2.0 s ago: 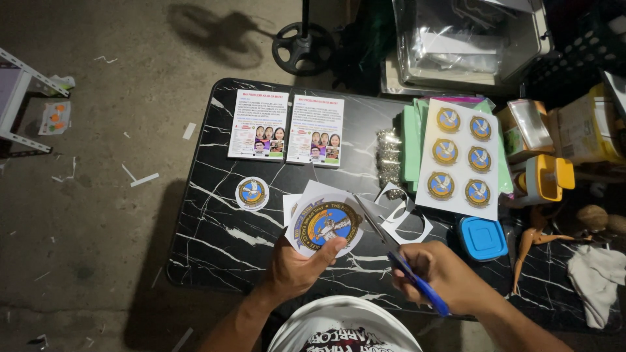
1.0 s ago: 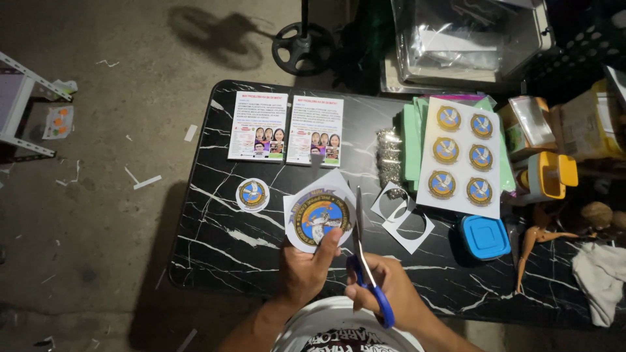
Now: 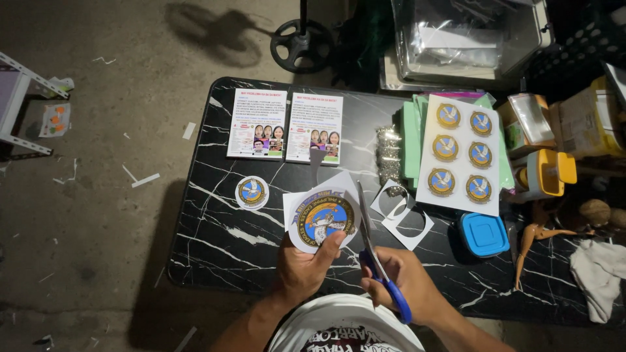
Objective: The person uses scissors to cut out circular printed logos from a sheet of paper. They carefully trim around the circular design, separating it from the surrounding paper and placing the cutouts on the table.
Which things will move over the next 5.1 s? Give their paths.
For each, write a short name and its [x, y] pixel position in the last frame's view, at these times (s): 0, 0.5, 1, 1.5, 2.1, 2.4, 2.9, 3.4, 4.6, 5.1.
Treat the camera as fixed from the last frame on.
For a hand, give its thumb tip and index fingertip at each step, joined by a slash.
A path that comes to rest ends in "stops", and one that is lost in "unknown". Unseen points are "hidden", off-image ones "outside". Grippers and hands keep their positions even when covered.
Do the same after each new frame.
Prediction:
blue-handled scissors: [371, 252] [380, 254] [387, 254] [377, 257] [365, 252] [368, 252] [375, 254] [384, 256] [362, 257] [364, 254]
white paper offcut: hidden hidden hidden hidden [355, 203] [357, 202] [366, 169] [358, 166] [348, 177] [357, 180]
right hand: [363, 284]/[367, 280] [381, 293]/[383, 284] [392, 294]/[399, 285] [374, 295]/[380, 289] [354, 291]/[356, 278] [360, 288]/[364, 281] [373, 289]/[380, 286] [387, 297]/[392, 287] [351, 294]/[357, 288] [355, 291]/[357, 283]

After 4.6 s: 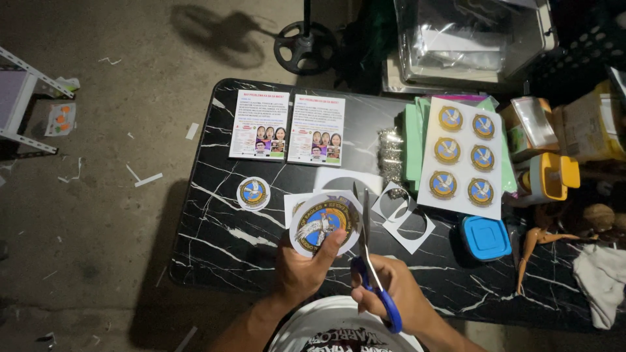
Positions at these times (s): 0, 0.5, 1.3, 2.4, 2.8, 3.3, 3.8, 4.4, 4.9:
blue-handled scissors: [363, 257] [365, 254] [374, 258] [384, 259] [383, 261] [378, 258] [382, 258] [391, 261] [397, 260]
round eagle logo cutout: [324, 226] [325, 226] [324, 231] [323, 231] [322, 232] [334, 239] [334, 239] [334, 241] [339, 238]
white paper offcut: [349, 178] [358, 180] [368, 180] [366, 184] [365, 187] [379, 221] [382, 228] [375, 245] [377, 243]
left hand: [340, 235]/[337, 221] [341, 239]/[339, 227] [338, 242]/[339, 230] [338, 246]/[339, 233] [334, 241]/[336, 225] [342, 247]/[342, 229] [341, 248]/[343, 229] [340, 249]/[343, 232] [345, 245]/[350, 227]
right hand: [352, 295]/[358, 289] [356, 291]/[358, 283] [371, 293]/[377, 290] [389, 299]/[391, 292] [387, 302]/[390, 294] [371, 300]/[375, 287] [381, 296]/[386, 291] [396, 302]/[400, 292] [404, 301]/[411, 291]

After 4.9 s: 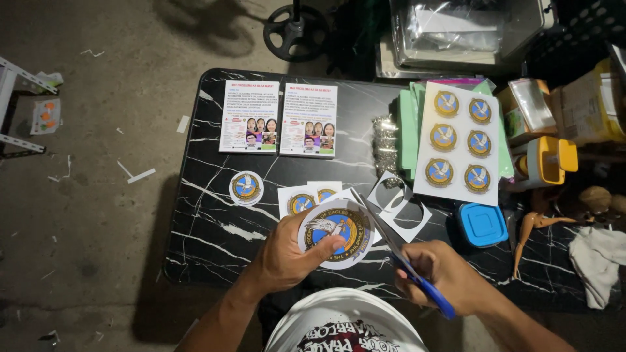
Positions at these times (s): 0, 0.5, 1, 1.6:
blue-handled scissors: [395, 252] [418, 245] [410, 206] [376, 220]
round eagle logo cutout: [335, 234] [360, 217] [365, 220] [255, 189]
white paper offcut: [375, 236] [349, 188] [347, 179] [347, 179]
left hand: [341, 241]/[347, 222] [365, 222]/[369, 206] [370, 225]/[371, 215] [250, 195]/[246, 193]
right hand: [403, 293]/[410, 283] [419, 280]/[427, 272] [390, 232]/[390, 221] [364, 232]/[366, 231]

